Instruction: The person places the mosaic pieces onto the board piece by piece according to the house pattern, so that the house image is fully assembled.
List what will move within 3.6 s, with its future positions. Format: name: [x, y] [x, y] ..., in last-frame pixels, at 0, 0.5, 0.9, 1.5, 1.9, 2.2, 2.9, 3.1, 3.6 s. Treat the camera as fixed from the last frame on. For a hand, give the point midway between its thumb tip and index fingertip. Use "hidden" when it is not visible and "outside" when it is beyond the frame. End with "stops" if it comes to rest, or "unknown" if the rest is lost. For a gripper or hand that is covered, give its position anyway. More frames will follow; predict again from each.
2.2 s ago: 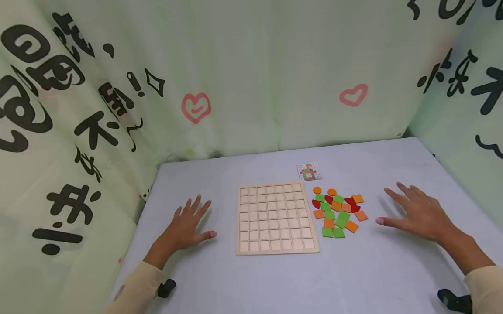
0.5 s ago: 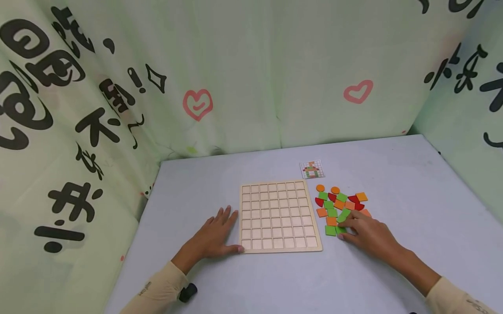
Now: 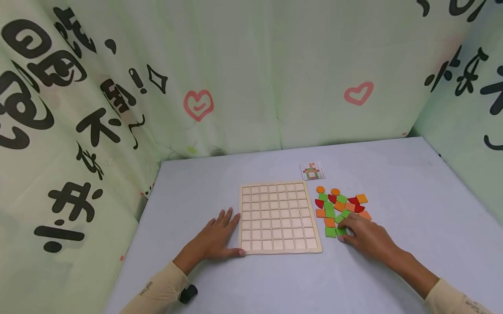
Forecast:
green square tile: [341, 232] [341, 233] [341, 234] [341, 234] [341, 234] [336, 234] [321, 233] [316, 229] [303, 230]
right hand: [342, 233] [341, 233] [342, 235] [340, 236] [339, 236] [336, 235] [323, 233] [319, 228] [307, 230]

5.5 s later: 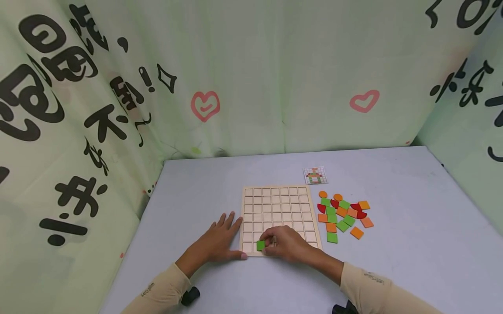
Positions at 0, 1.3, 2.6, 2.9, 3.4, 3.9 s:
right hand: [269, 245] [265, 245] [316, 230] [328, 231] [333, 234] [334, 234]

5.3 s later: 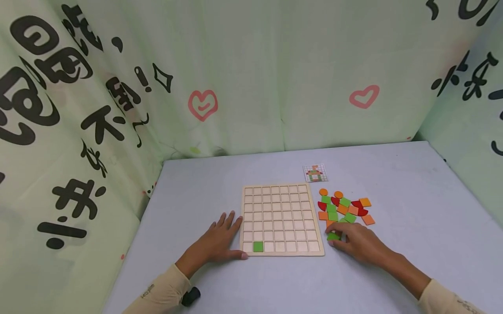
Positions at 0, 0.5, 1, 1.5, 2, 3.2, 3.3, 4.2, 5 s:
green square tile: [333, 236] [334, 240] [332, 237] [312, 231] [293, 230] [262, 235] [261, 235] stops
right hand: [332, 238] [334, 240] [333, 236] [318, 230] [299, 230] [269, 234] [268, 235] stops

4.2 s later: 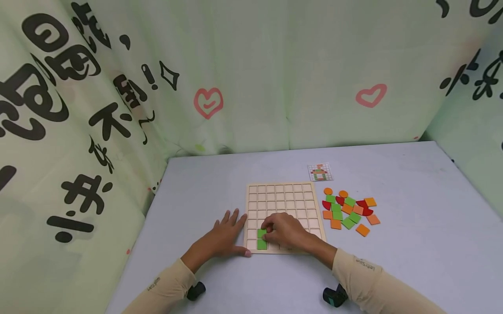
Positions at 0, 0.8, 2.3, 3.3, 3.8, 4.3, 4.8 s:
right hand: [268, 232] [268, 232] [335, 198] stops

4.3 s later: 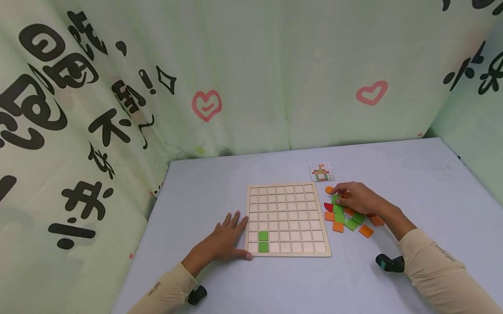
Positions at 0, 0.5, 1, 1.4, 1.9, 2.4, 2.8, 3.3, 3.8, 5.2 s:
green square tile: [336, 200] [332, 200] [322, 207] [308, 211] [290, 216] [279, 221] [270, 225] [264, 225] stops
right hand: [337, 198] [334, 199] [327, 207] [313, 212] [298, 215] [285, 221] [277, 224] [271, 225] stops

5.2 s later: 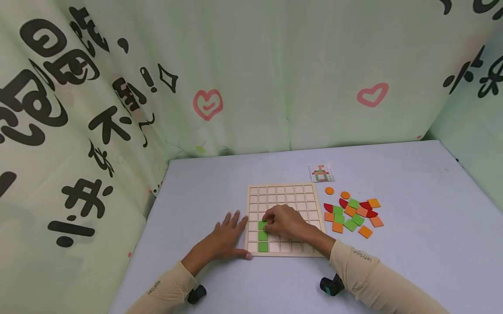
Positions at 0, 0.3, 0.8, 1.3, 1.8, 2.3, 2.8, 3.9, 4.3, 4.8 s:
orange square tile: [365, 232] [365, 232] [365, 232] [365, 232] [365, 232] [365, 232] [364, 231] [365, 229] [355, 228] [337, 230]
right hand: [270, 223] [272, 223] [301, 219] [341, 205] [368, 211] [369, 226] [367, 229] [362, 231] [355, 228] [339, 229]

